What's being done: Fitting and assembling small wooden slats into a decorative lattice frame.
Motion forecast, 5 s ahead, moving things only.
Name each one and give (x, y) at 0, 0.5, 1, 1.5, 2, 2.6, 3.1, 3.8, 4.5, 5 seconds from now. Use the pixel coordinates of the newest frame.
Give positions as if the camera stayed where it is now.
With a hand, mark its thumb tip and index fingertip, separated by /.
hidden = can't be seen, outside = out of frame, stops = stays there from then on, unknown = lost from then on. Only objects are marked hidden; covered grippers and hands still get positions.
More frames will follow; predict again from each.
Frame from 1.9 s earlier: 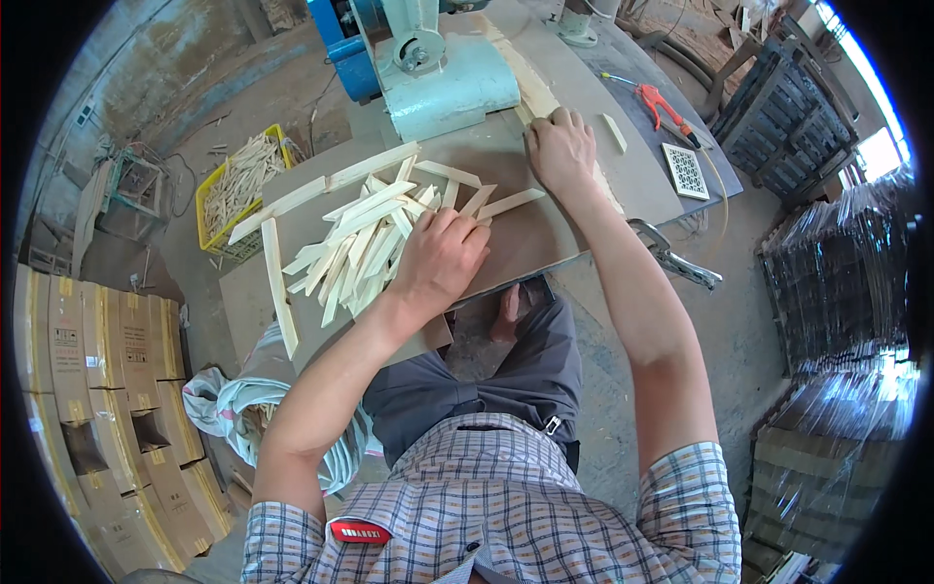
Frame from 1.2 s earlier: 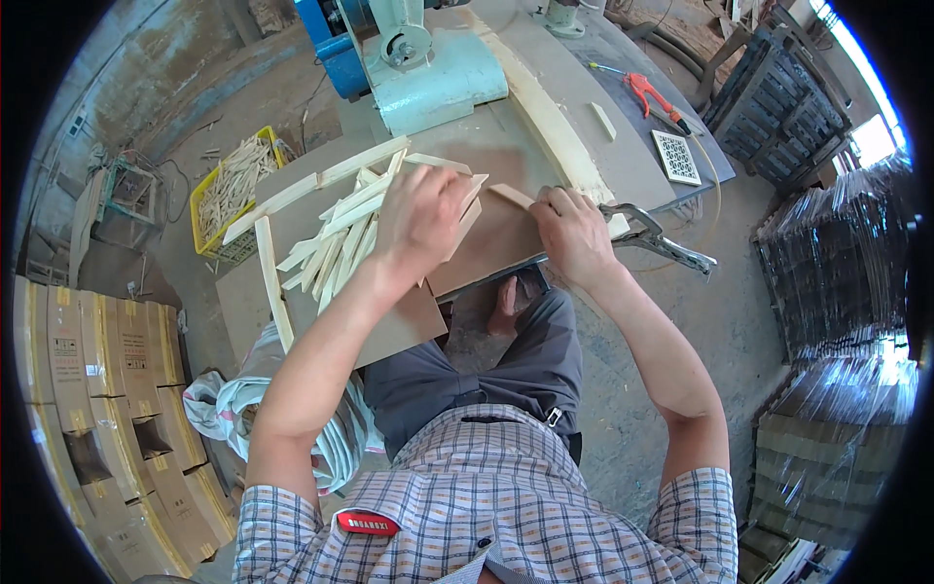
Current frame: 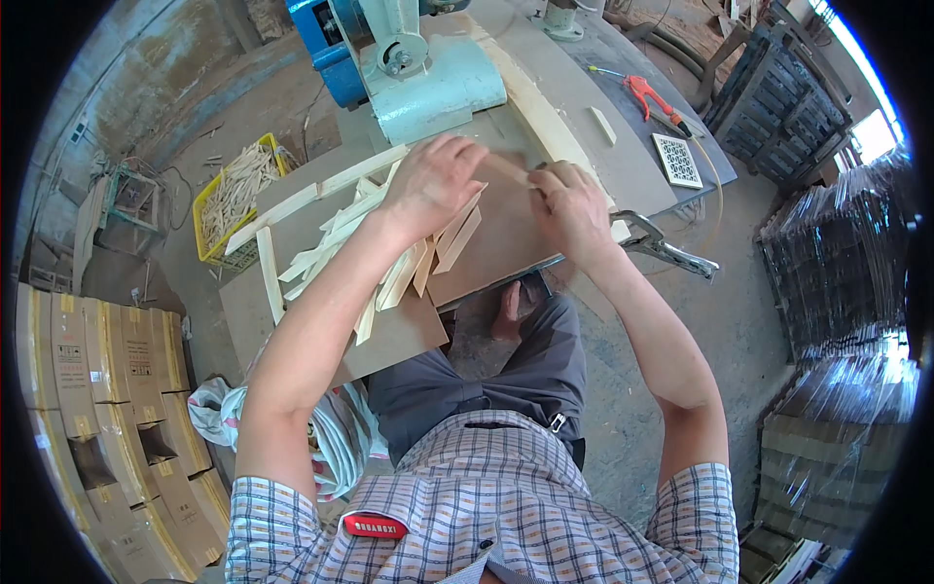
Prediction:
small wooden slat: (506, 168) (513, 119) (505, 105) hidden hidden hidden hidden hidden hidden hidden
small wooden slat: (461, 210) (476, 196) (503, 195) (540, 158) (509, 115) hidden hidden hidden hidden hidden
small wooden slat: hidden hidden hidden (469, 188) (493, 179) (517, 122) hidden hidden hidden hidden
small wooden slat: hidden hidden hidden (459, 227) (459, 227) (475, 216) (489, 207) (496, 140) (534, 149) (507, 113)
small wooden slat: (458, 239) (458, 239) (458, 239) (458, 239) (458, 239) (474, 232) (487, 227) (491, 212) (495, 207) (507, 197)
left hand: (482, 186)/(482, 162) (467, 207)/(458, 195) (492, 207)/(493, 179) (444, 191)/(458, 177) (465, 179)/(472, 171) (490, 224)/(489, 196) (473, 244)/(470, 227) (477, 226)/(471, 217) (481, 223)/(475, 216) (476, 204)/(478, 198)
right hand: (530, 195)/(528, 184) (528, 141)/(528, 143) (515, 216)/(509, 197) (551, 184)/(555, 181) (498, 182)/(498, 169) (531, 149)/(535, 150) (522, 217)/(505, 206) (534, 153)/(533, 151) (546, 176)/(551, 170) (523, 203)/(513, 186)

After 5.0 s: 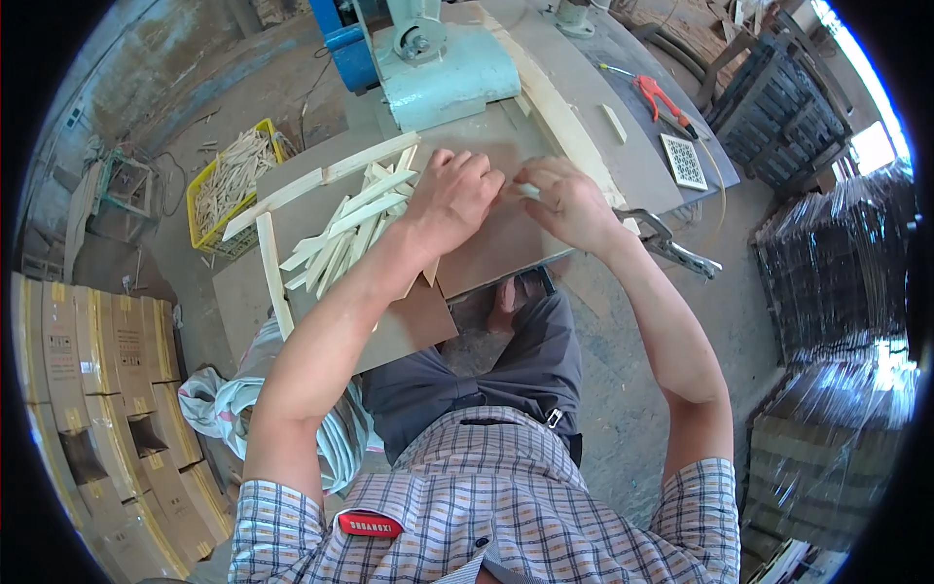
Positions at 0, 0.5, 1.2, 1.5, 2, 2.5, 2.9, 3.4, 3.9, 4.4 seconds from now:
small wooden slat: (522, 190) (530, 181) (527, 108) (518, 102) hidden hidden hidden hidden hidden hidden
small wooden slat: hidden hidden hidden hidden hidden hidden (469, 176) (503, 159) (526, 108) hidden
small wooden slat: hidden hidden hidden hidden hidden (397, 187) (456, 166) (445, 160) (493, 170) (494, 175)
small wooden slat: hidden hidden hidden hidden hidden hidden (455, 178) (448, 174) (493, 184) (500, 194)
left hand: (487, 195)/(489, 189) (402, 203)/(399, 173) (422, 199)/(417, 162) (385, 209)/(380, 179) (397, 194)/(396, 183) (387, 205)/(387, 185) (437, 177)/(434, 168) (431, 172)/(425, 166) (482, 172)/(480, 170) (493, 179)/(496, 176)
right hand: (534, 196)/(525, 179) (548, 201)/(549, 191) (532, 121)/(550, 116) (484, 185)/(473, 168) (465, 195)/(465, 181) (440, 197)/(442, 181) (530, 194)/(532, 184) (519, 190)/(522, 177) (537, 128)/(543, 127) (527, 216)/(514, 191)

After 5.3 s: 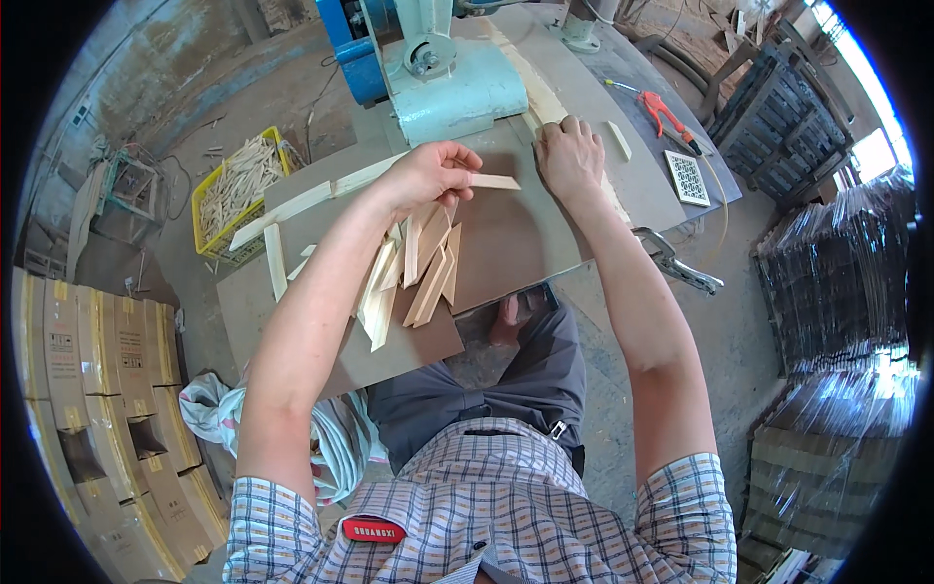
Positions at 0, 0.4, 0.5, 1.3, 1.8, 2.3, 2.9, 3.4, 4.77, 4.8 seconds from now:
small wooden slat: (492, 181) (518, 195) (539, 178) hidden hidden hidden hidden hidden hidden hidden
small wooden slat: (451, 263) (451, 263) (451, 263) (467, 266) (545, 147) (531, 119) hidden hidden hidden hidden
small wooden slat: hidden hidden hidden hidden (493, 228) (500, 231) (558, 170) (528, 124) hidden hidden
small wooden slat: hidden hidden hidden hidden (478, 226) (491, 209) (489, 179) (506, 195) hidden hidden
left hand: (474, 177)/(478, 169) (490, 181)/(486, 169) (479, 192)/(465, 177) (429, 260)/(423, 249) (490, 221)/(487, 216) (504, 216)/(505, 214) (479, 185)/(482, 181) (488, 202)/(477, 198) (462, 234)/(452, 208) (461, 233)/(451, 209)
right hand: (540, 144)/(548, 141) (532, 216)/(530, 203) (557, 208)/(559, 199) (499, 249)/(483, 234) (553, 172)/(560, 169) (529, 223)/(520, 195) (567, 193)/(570, 192) (530, 185)/(527, 172) (542, 235)/(533, 222) (548, 234)/(542, 223)

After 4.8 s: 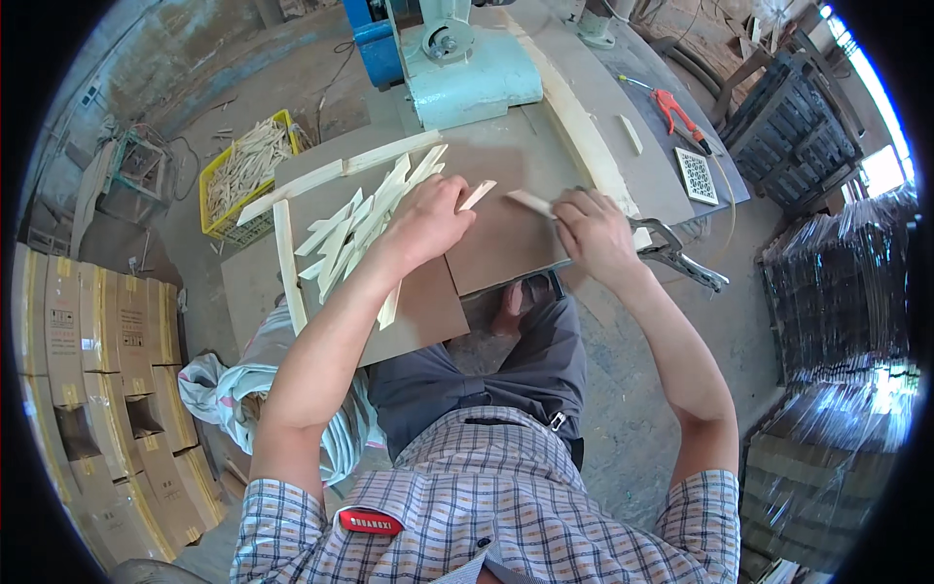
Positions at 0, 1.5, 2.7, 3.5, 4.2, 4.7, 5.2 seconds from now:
small wooden slat: (476, 196) (561, 144) hidden hidden hidden hidden hidden
small wooden slat: hidden (481, 212) (569, 158) hidden hidden hidden hidden
small wooden slat: hidden (472, 190) (494, 181) (520, 182) (547, 119) (541, 107) hidden
small wooden slat: hidden hidden hidden hidden (501, 172) (502, 187) (557, 132)
left hand: (471, 216)/(462, 193) (490, 205)/(491, 196) (493, 191)/(500, 196) (525, 192)/(524, 189) (471, 205)/(489, 179) (463, 205)/(466, 187) (463, 189)/(466, 171)
right hand: (558, 222)/(552, 210) (571, 169)/(574, 169) (575, 186)/(576, 184) (537, 219)/(543, 202) (556, 139)/(565, 139) (534, 209)/(530, 200) (566, 161)/(568, 161)

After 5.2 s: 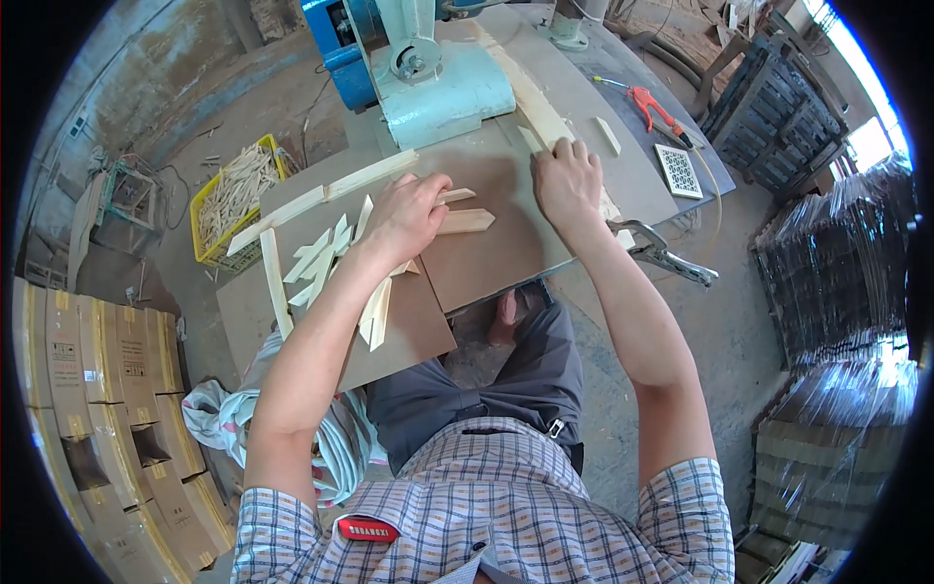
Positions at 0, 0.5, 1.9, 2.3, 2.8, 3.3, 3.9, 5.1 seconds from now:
small wooden slat: (531, 142) (517, 115) hidden hidden hidden hidden hidden hidden
small wooden slat: (455, 196) (475, 201) (509, 132) hidden hidden hidden hidden hidden
small wooden slat: hidden hidden (451, 202) (482, 209) (536, 151) (516, 120) hidden hidden
small wooden slat: (466, 216) (466, 216) (466, 216) (466, 216) (466, 216) (459, 220) (534, 147) hidden
small wooden slat: (464, 226) (464, 226) (464, 226) (464, 226) (464, 226) (464, 226) (464, 226) (483, 233)
small wooden slat: hidden hidden hidden hidden hidden hidden (443, 234) (531, 141)
left hand: (442, 207)/(444, 188) (461, 205)/(470, 188) (454, 214)/(451, 182) (475, 219)/(476, 182) (438, 246)/(428, 230) (441, 243)/(435, 224) (443, 247)/(432, 229) (458, 234)/(465, 223)
right hand: (544, 169)/(546, 168) (499, 214)/(497, 203) (523, 150)/(527, 146) (516, 226)/(514, 212) (549, 175)/(553, 176) (487, 216)/(481, 205) (550, 173)/(549, 171) (541, 164)/(546, 163)

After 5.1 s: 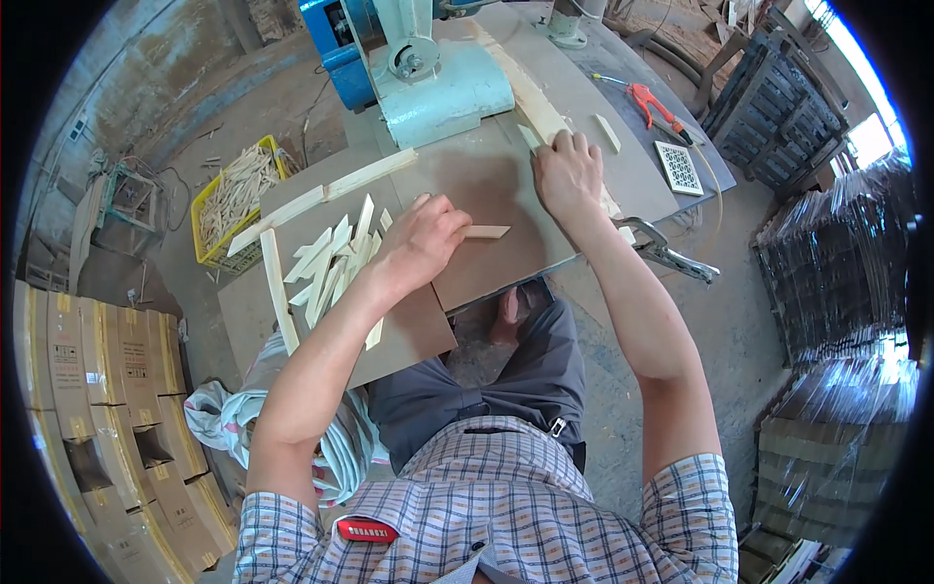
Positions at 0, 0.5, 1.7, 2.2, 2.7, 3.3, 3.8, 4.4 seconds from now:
small wooden slat: (483, 231) (479, 223) (534, 164) (540, 154) (518, 124) hidden hidden hidden
small wooden slat: (530, 139) (512, 115) hidden hidden hidden hidden hidden hidden
small wooden slat: hidden hidden (434, 200) (451, 208) (462, 218) (489, 202) (522, 181) (531, 172)
left hand: (458, 233)/(465, 221) (457, 225)/(465, 209) (428, 221)/(419, 204) (442, 227)/(435, 209) (467, 226)/(457, 218) (492, 228)/(484, 225) (416, 272)/(373, 219) (416, 247)/(379, 220)
right hand: (540, 161)/(545, 160) (504, 216)/(503, 205) (555, 192)/(557, 189) (550, 177)/(556, 172) (513, 163)/(526, 153) (507, 234)/(505, 217) (544, 194)/(546, 179) (546, 187)/(548, 174)

